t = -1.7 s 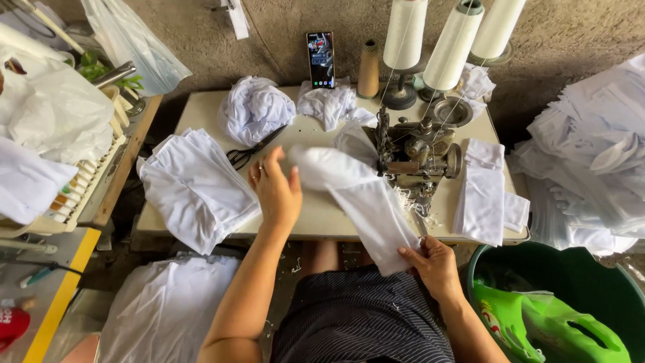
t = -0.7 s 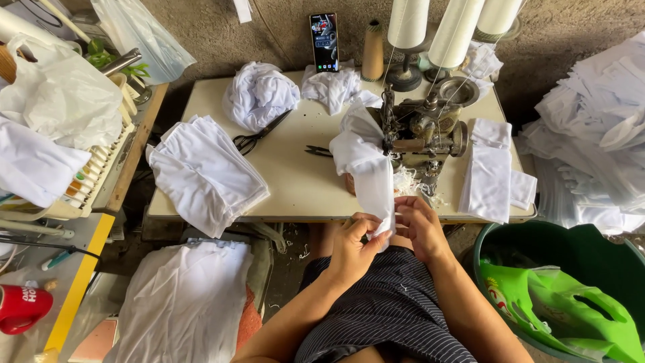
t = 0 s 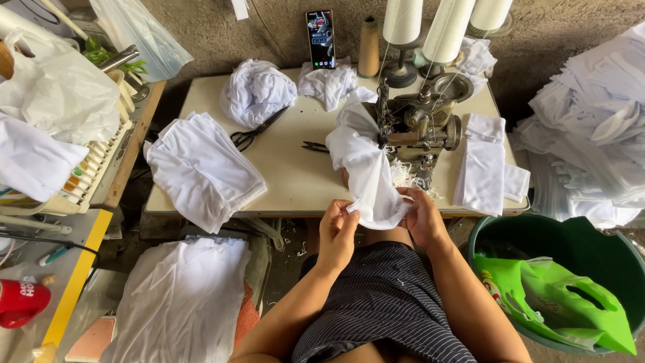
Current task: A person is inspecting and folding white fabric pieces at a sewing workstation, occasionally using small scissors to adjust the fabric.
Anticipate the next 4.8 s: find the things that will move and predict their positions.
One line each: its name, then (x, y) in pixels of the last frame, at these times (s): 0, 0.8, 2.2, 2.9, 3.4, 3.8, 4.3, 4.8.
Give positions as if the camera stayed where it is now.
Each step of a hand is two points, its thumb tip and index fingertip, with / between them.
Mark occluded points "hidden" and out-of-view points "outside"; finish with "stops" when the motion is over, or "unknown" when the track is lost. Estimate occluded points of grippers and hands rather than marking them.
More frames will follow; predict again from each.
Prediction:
small white fabric pants: (365, 171) (367, 169) (367, 178) (362, 165) (356, 148) (363, 160) (360, 139) (355, 121)
left hand: (359, 212)/(360, 212) (385, 221)/(383, 223) (338, 154)/(332, 167) (386, 165)/(386, 151) (384, 169)/(384, 156) (371, 125)/(366, 108) (364, 104)/(358, 102) (350, 86)/(343, 83)
right hand: (410, 191)/(396, 189) (393, 230)/(398, 224) (408, 241)/(411, 234) (389, 236)/(391, 234) (378, 216)/(388, 217) (377, 194)/(383, 193) (379, 168)/(377, 160) (392, 170)/(381, 155)

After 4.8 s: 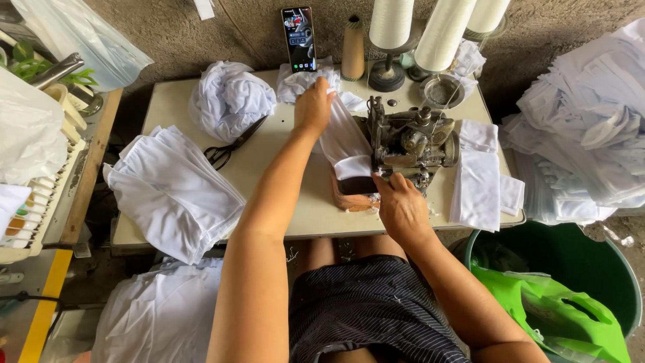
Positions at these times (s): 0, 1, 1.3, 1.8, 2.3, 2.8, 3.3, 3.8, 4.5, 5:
small white fabric pants: (343, 136) (373, 268) (372, 251) (276, 362) (236, 361) (12, 359) (82, 216) (104, 217) (107, 223) (106, 209)
left hand: (335, 94)/(327, 90) (369, 276)/(362, 276) (354, 281)/(334, 279) (249, 355)/(248, 343) (274, 340)/(283, 327) (116, 252)/(120, 245) (117, 234)/(117, 237) (157, 254)/(155, 259) (159, 259)/(164, 266) (175, 217)/(154, 213)
right hand: (387, 193)/(374, 177) (400, 185)/(402, 190) (401, 183)/(403, 186) (408, 305)/(395, 291) (332, 319)/(324, 319) (206, 200)/(214, 179) (209, 187)/(209, 177) (222, 206)/(224, 199) (231, 208)/(230, 207) (252, 226)/(239, 213)

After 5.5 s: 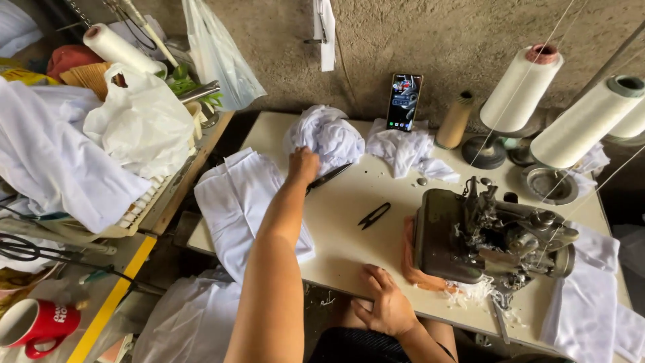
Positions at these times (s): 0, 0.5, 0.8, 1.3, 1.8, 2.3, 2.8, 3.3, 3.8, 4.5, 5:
small white fabric pants: (321, 136) (351, 106) (438, 331) outside outside outside outside outside (439, 341) (431, 327) (442, 341)
left hand: (317, 161)/(316, 161) (339, 52)/(337, 68) (457, 276)/(459, 271) (417, 350)/outside outside outside/(407, 350) outside outside/(534, 352) (458, 298)/(457, 296) (458, 261)/(461, 250) (449, 281)/(465, 262)
right hand: (354, 303)/(360, 270) (382, 320)/(369, 282) (429, 318)/(485, 275) outside outside outside (511, 323)/(517, 319) (492, 361)/(513, 356) (475, 344)/(478, 344) (428, 362)/outside outside

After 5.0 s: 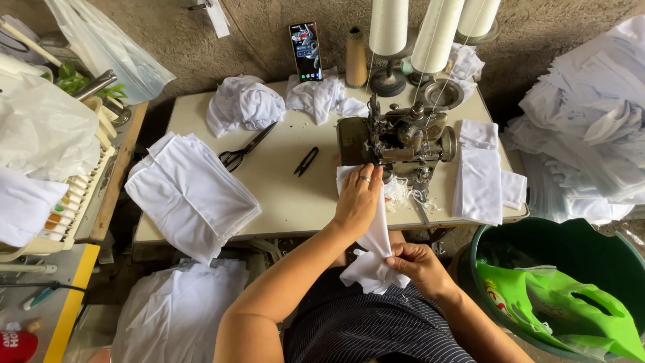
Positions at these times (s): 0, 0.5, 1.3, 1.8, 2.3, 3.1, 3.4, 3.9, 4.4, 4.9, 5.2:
small white fabric pants: (373, 234) (368, 225) (365, 203) (361, 192) (361, 185) (355, 180) (359, 185) (367, 191) (363, 190) (363, 188) (368, 186)
left hand: (372, 187)/(379, 167) (379, 180)/(379, 170) (377, 183)/(377, 170) (380, 177)/(361, 129) (382, 170)/(360, 122) (335, 224)/(343, 229) (354, 230)/(353, 244) (358, 240)/(346, 245) (393, 241)/(393, 242) (405, 247)/(409, 250) (391, 222)/(406, 235)
right hand: (388, 260)/(383, 265) (379, 247)/(380, 253) (375, 206)/(375, 215) (378, 189)/(377, 198) (381, 201)/(380, 213) (386, 239)/(389, 243) (381, 237)/(384, 242) (409, 234)/(418, 236) (402, 239)/(405, 246) (408, 244)/(408, 251) (418, 244)/(429, 235)

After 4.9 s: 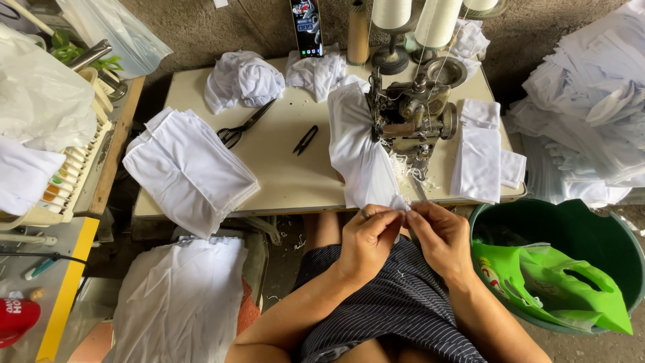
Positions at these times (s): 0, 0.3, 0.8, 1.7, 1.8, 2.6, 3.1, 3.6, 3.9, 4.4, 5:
small white fabric pants: (361, 156) (367, 158) (355, 162) (354, 158) (356, 157) (352, 133) (352, 112) (318, 120) (338, 203) (395, 201) (355, 207)
left hand: (402, 215)/(406, 217) (388, 195)/(403, 209) (331, 117)/(310, 115) (375, 142)/(365, 135) (366, 131)/(361, 119) (353, 89)/(347, 89) (347, 66)/(342, 62) (299, 94)/(296, 78) (313, 211)/(317, 185) (393, 257)/(373, 256) (262, 257)/(258, 254)
right hand: (405, 212)/(405, 219) (415, 215)/(427, 206) (385, 235)/(386, 233) (372, 206)/(373, 206) (371, 204)/(373, 200) (374, 160)/(373, 157) (374, 156)/(372, 148) (399, 164)/(408, 152) (382, 167)/(377, 180) (410, 160)/(413, 162) (431, 174)/(436, 173)

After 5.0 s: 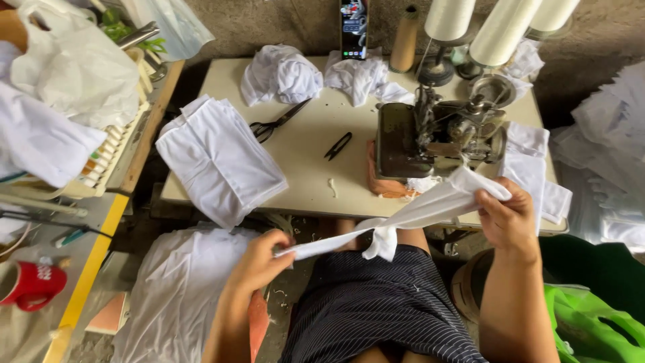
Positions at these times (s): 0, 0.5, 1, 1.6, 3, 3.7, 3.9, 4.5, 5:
small white fabric pants: (398, 222) (324, 266) (251, 216) (207, 167) (214, 160) stops
white fabric garment piece: hidden hidden hidden hidden (303, 56) (365, 246) (392, 267) (395, 271) (385, 252)
crumpled white fabric piece: hidden hidden hidden hidden (295, 119) (290, 138) stops
left hand: (293, 257)/(289, 254) (313, 301)/(319, 291) (190, 204)/(195, 207) (182, 200)/(176, 200) (258, 20)/(256, 25) (373, 261)/(341, 217) (367, 239)/(371, 231) (392, 263)/(412, 221) (365, 243)/(393, 235)
right hand: (479, 197)/(485, 197) (392, 289)/(362, 282) (278, 157)/(279, 156) (253, 167)/(255, 158) (336, 175)/(348, 148) (384, 255)/(374, 212) (390, 250)/(385, 222) (422, 232)/(412, 220) (424, 227)/(420, 204)

